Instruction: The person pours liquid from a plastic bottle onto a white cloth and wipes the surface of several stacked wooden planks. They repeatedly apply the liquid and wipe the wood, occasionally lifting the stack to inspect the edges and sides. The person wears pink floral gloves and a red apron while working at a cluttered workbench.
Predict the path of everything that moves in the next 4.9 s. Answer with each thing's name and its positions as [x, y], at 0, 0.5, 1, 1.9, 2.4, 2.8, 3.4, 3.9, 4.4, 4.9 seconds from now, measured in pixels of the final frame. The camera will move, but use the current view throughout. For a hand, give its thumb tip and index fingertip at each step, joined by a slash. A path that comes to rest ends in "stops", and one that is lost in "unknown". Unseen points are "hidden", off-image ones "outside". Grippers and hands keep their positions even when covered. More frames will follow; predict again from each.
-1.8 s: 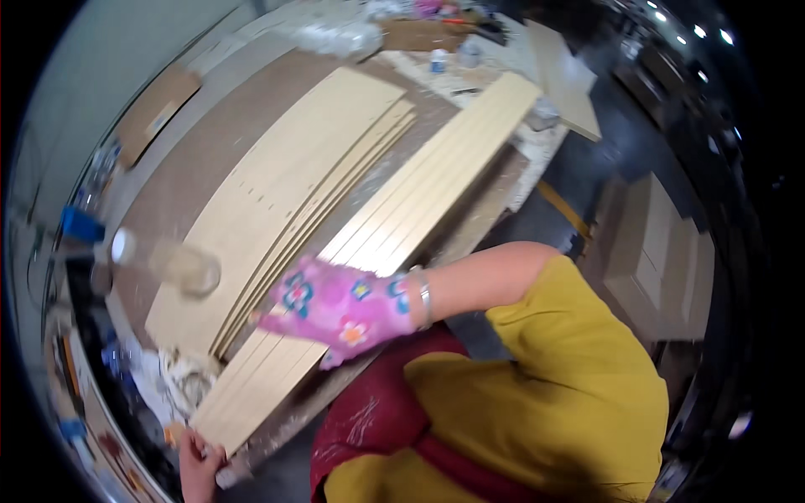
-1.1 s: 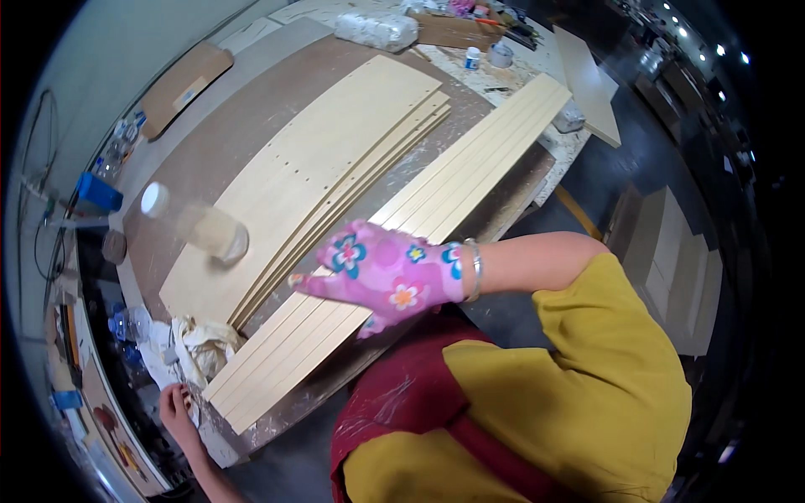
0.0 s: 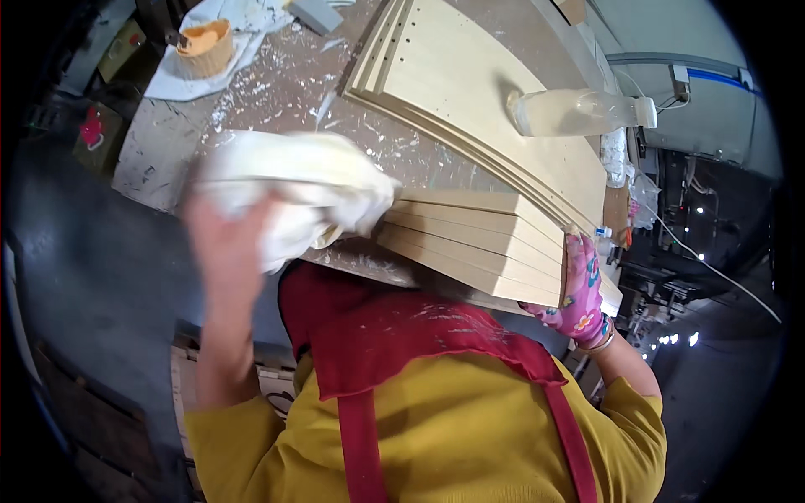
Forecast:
stack of long wooden planks: [535, 251] [540, 259] [539, 253] [546, 249] [523, 309] [532, 310] [553, 314] stops
white cloth: [308, 191] [308, 248] [319, 273] [380, 295] [360, 358] [552, 206] [483, 112] [582, 164] [623, 132] [467, 59]
left hand: [269, 196]/[250, 156] [311, 243]/[301, 217] [407, 258]/[400, 242] [443, 277]/[456, 186] [387, 323]/[399, 260] [565, 61]/[559, 32] [469, 57]/[474, 41] [561, 79]/[564, 74] [625, 57]/[612, 55] [455, 94]/[460, 54]
right hand: [524, 302]/[567, 235] [529, 304]/[570, 237] [526, 300]/[571, 232] [527, 302]/[571, 232] [521, 338]/[549, 280] [519, 337]/[549, 281] [520, 343]/[552, 288] stops

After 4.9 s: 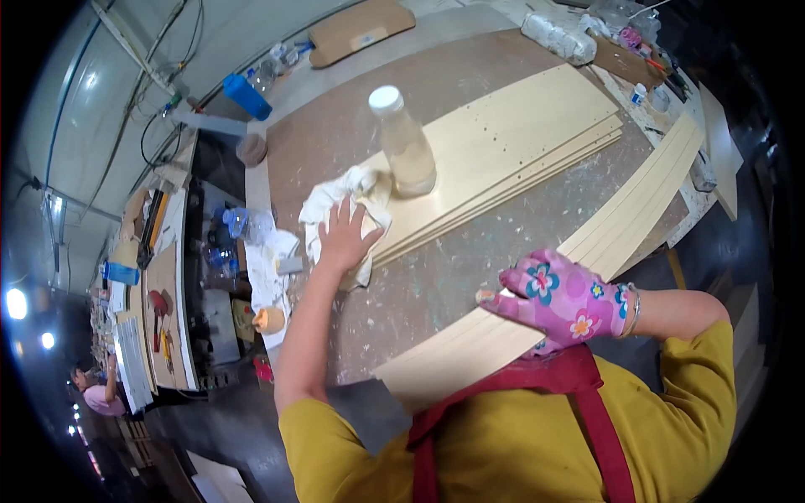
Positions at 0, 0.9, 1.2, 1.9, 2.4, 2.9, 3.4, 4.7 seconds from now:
stack of long wooden planks: [535, 299] [533, 304] [529, 303] [532, 304] [534, 303] [527, 302] [520, 309] [491, 294]
white cloth: [346, 216] [349, 219] [349, 219] [349, 219] [349, 219] [349, 219] [349, 219] [415, 344]
clear plastic bottle with white cap: [405, 146] [296, 258] [297, 262] [275, 241] [271, 249] [366, 284] [489, 234] [474, 251]
left hand: [374, 227]/[356, 201] [308, 260]/[287, 240] [307, 274]/[282, 255] [276, 242]/[277, 226] [272, 249]/[274, 234] [377, 303]/[354, 258] [492, 263]/[478, 209] [422, 369]/[416, 364]
right hand: [528, 350]/[486, 299] [531, 338]/[488, 298] [530, 339]/[489, 296] [530, 343]/[488, 299] [529, 349]/[490, 297] [532, 345]/[489, 298] [535, 346]/[488, 299] [550, 320]/[497, 267]

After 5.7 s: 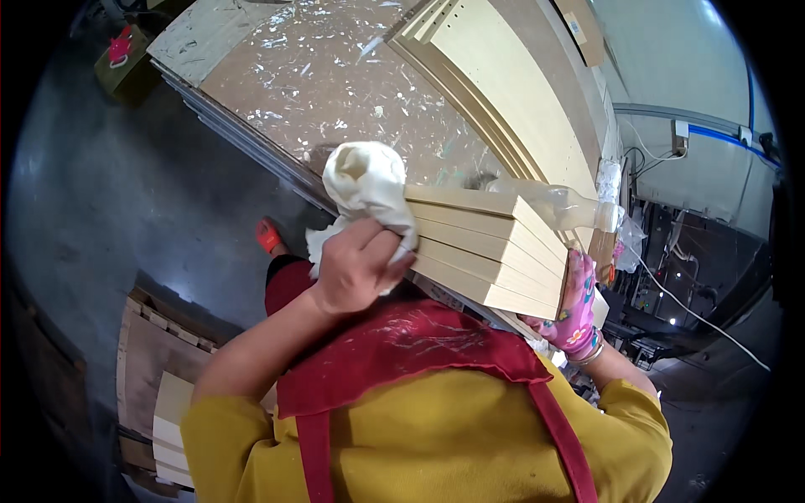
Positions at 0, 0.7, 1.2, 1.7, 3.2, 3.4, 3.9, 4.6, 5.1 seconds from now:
stack of long wooden planks: [528, 258] [530, 247] [520, 297] [525, 287] [516, 288] [519, 291] [506, 304] [515, 284] [519, 277]
white cloth: [367, 199] [333, 219] [411, 216] [398, 237] [314, 236] [361, 228] [340, 247] [379, 235] [356, 231]
left hand: [427, 274]/[427, 256] [355, 249]/[350, 233] [438, 267]/[426, 242] [390, 306]/[383, 267] [391, 255]/[381, 254] [423, 278]/[415, 271] [395, 298]/[375, 273] [469, 328]/[454, 319] [446, 315]/[429, 305]
right hand: [523, 315]/[570, 249] [522, 316]/[574, 248] [509, 339]/[563, 268] [510, 337]/[563, 267] [517, 327]/[564, 264] [512, 330]/[561, 266] [509, 330]/[553, 266] [512, 327]/[554, 265] [512, 325]/[559, 264]

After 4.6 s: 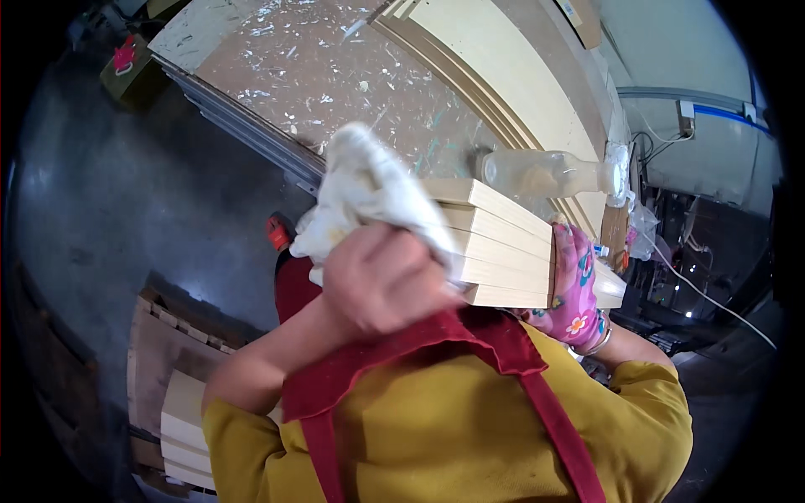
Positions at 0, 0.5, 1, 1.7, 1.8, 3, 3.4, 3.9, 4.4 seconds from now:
stack of long wooden planks: [516, 251] [519, 243] [529, 242] [515, 240] [516, 240] [516, 243] [519, 242] [517, 238] [534, 243]
white cloth: [367, 201] [339, 203] [389, 180] [350, 224] [378, 204] [365, 191] [339, 195] [344, 209] [346, 194]
left hand: [460, 289]/[439, 276] [434, 276]/[413, 263] [452, 281]/[436, 262] [367, 236]/[370, 193] [390, 254]/[389, 197] [420, 280]/[433, 276] [409, 275]/[416, 263] [391, 269]/[387, 257] [382, 223]/[379, 208]

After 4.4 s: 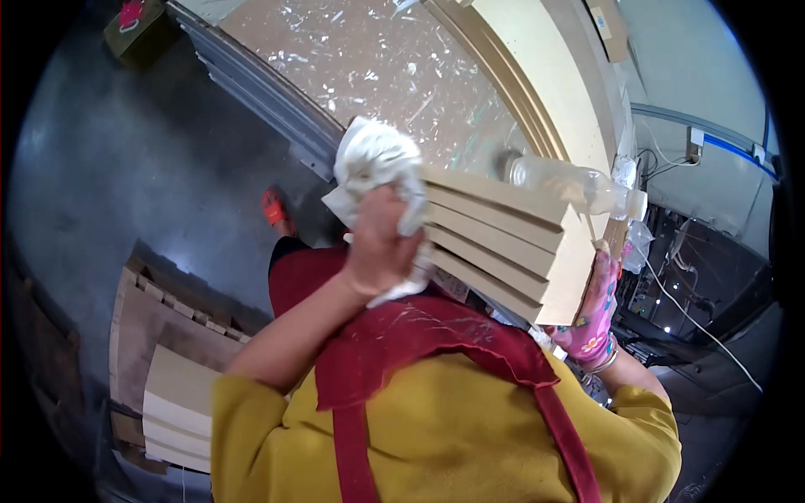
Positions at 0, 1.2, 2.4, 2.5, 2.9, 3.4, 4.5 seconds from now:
stack of long wooden planks: [560, 258] [554, 259] [533, 283] [533, 283] [532, 284] [533, 293] [538, 294]
white cloth: [380, 186] [399, 208] [360, 109] [391, 128] [413, 106] [429, 139] [236, 269]
left hand: [416, 222]/[415, 205] [433, 295]/[441, 278] [415, 196]/[411, 174] [439, 214]/[436, 186] [436, 217]/[461, 134] [425, 225]/[437, 178] [323, 225]/[314, 216]
right hand: [538, 324]/[596, 249] [532, 313]/[594, 246] [529, 329]/[587, 257] [529, 325]/[588, 254] [524, 326]/[583, 254] [528, 321]/[586, 255] [534, 319]/[577, 264]

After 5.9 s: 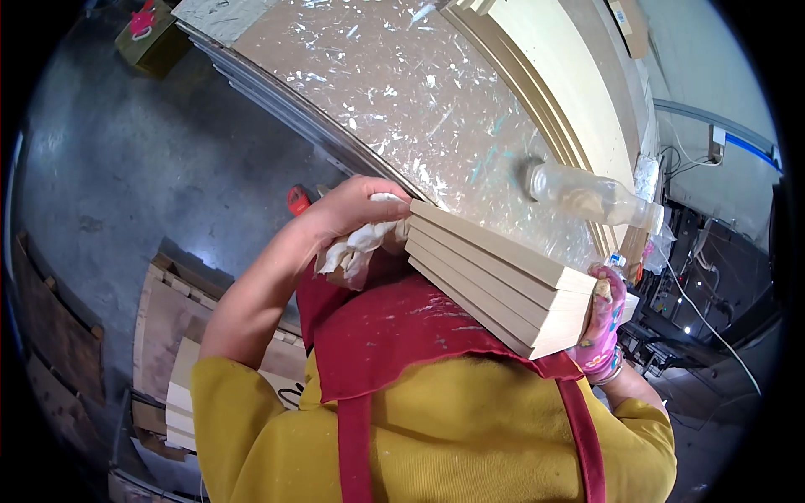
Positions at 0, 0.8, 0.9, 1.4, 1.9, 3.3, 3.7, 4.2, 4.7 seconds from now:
stack of long wooden planks: [553, 304] [558, 301] [560, 303] [553, 289] [579, 307] [602, 308] [568, 287] [572, 276] [558, 279]
white cloth: [362, 245] [365, 249] [370, 244] [385, 212] [337, 216] [638, 179] [636, 193] stops
clear plastic bottle with white cap: [591, 197] [591, 197] [591, 197] [591, 197] [591, 197] [591, 197] [591, 197] [599, 204] [677, 192]
left hand: [411, 211]/[410, 214] [408, 205]/[409, 211] [388, 186]/[394, 193] [412, 196]/[406, 186] [404, 236]/[382, 179] [680, 230]/[712, 196] [513, 315]/[587, 260] [515, 312]/[576, 250] [511, 308]/[569, 246]
right hand: [553, 323]/[597, 287] [548, 333]/[601, 281] [551, 338]/[600, 281] [548, 331]/[588, 277] [533, 331]/[578, 272] [572, 327]/[613, 288] [600, 324]/[635, 273] [643, 206]/[650, 185] [712, 206]/[716, 195]

